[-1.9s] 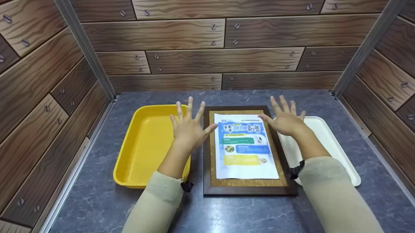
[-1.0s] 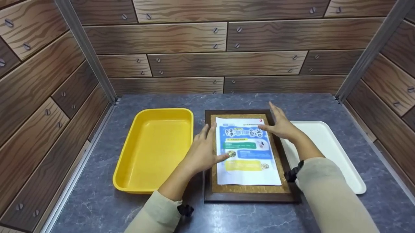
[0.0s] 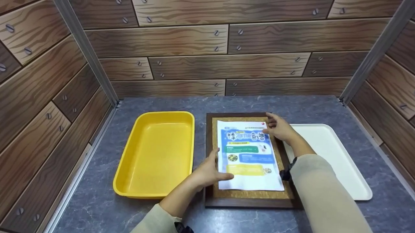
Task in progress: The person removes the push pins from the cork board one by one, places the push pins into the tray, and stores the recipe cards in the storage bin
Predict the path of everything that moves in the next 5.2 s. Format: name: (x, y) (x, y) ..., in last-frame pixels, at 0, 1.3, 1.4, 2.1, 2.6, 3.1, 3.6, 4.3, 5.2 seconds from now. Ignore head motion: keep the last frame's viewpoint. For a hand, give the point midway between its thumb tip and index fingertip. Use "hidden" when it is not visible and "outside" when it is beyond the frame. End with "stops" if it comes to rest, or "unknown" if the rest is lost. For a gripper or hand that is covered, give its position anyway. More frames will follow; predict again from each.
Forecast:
left hand: (231, 162) (229, 170) (228, 169) stops

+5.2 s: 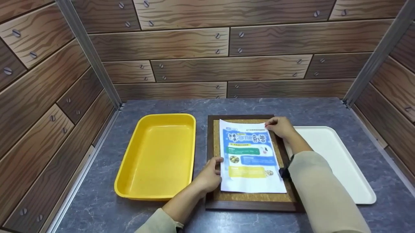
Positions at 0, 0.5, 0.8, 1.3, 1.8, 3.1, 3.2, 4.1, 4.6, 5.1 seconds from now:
colorful printed recipe card: (250, 155) (250, 155) (249, 155) (249, 153) (244, 151) (214, 145) (211, 147) (198, 150) (190, 150) (181, 149)
red push pin: (267, 125) (267, 125) (268, 124) (270, 124) (272, 126) (285, 129) (285, 129) (295, 133) (302, 135) (305, 138)
left hand: (227, 171) (227, 169) (228, 169) (226, 166) (224, 164) (195, 159) (194, 160) (181, 165) (172, 166) (162, 165)
right hand: (270, 130) (271, 129) (272, 128) (273, 129) (276, 129) (287, 132) (288, 133) (297, 137) (303, 139) (307, 142)

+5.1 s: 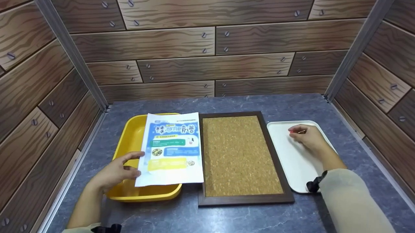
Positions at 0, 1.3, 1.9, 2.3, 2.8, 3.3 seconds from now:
colorful printed recipe card: (171, 148) (150, 156) (155, 157) stops
left hand: (152, 164) (132, 168) (134, 168) (134, 170) (135, 171) (141, 170)

